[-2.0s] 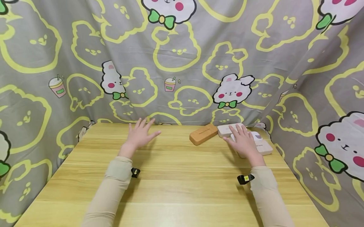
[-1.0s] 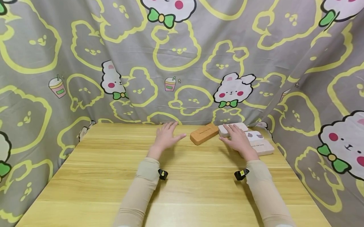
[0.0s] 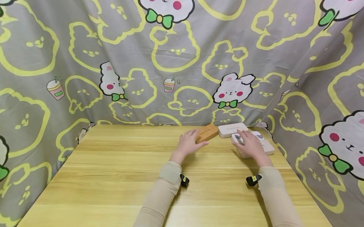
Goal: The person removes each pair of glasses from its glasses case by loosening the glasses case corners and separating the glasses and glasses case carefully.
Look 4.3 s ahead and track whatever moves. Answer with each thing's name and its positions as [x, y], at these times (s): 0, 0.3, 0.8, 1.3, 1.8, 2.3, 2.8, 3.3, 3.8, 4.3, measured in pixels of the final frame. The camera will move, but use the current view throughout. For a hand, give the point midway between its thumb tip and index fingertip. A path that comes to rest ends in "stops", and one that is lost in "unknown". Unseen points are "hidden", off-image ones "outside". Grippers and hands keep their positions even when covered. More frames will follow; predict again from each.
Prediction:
left hand: [205, 136] [212, 137] [221, 139] [232, 143] [240, 147] [245, 150] [247, 152] [247, 151] [245, 152] [245, 148]
right hand: [237, 136] [242, 138] [253, 140] [261, 143] [263, 143] [262, 144] [263, 148] stops

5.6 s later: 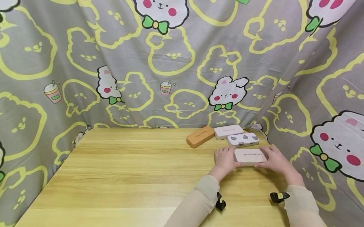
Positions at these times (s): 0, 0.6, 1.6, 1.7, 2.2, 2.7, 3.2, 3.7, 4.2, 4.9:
left hand: [241, 157] [240, 161] [236, 163] stops
right hand: [258, 158] [257, 163] [256, 162] [256, 161] [254, 159] [249, 163] stops

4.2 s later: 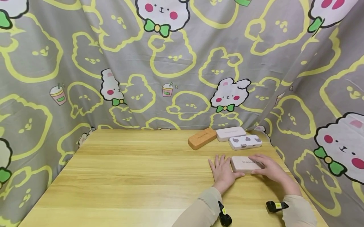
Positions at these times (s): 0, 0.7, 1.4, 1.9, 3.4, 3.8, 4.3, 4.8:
right hand: [252, 166] [252, 164] [253, 162] [254, 158] [254, 153] [257, 150] [258, 150] [256, 158]

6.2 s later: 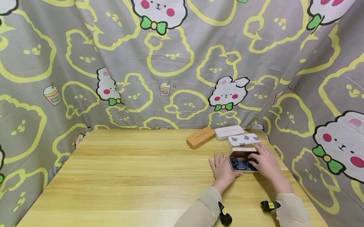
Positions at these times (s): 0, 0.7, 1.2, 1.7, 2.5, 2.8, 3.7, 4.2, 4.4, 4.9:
black-framed glasses: [248, 163] [248, 163] [248, 163] [250, 162] [256, 164] [258, 166] [261, 176] [259, 180] [259, 181] [257, 182]
right hand: [251, 162] [252, 163] [252, 163] [254, 161] [259, 164] [262, 166] [264, 175] [261, 179] stops

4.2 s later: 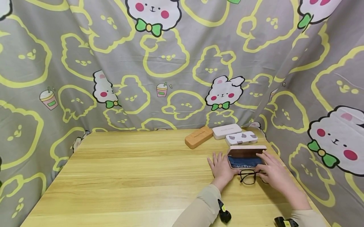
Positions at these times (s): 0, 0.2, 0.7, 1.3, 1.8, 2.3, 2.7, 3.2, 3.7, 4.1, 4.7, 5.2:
right hand: [258, 176] [258, 177] [257, 177] [257, 178] [257, 176] [256, 169] [255, 162] [252, 156] [251, 151] [252, 148] [252, 148] [253, 144]

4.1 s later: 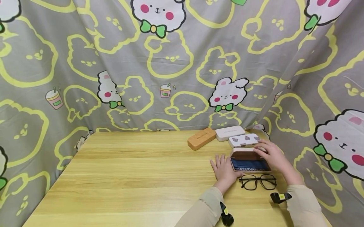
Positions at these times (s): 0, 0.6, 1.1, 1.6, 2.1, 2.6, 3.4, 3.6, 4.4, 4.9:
right hand: [256, 151] [256, 150] [256, 147] [256, 152] [256, 154] [256, 155] [258, 156] [258, 158] [258, 162] [257, 163]

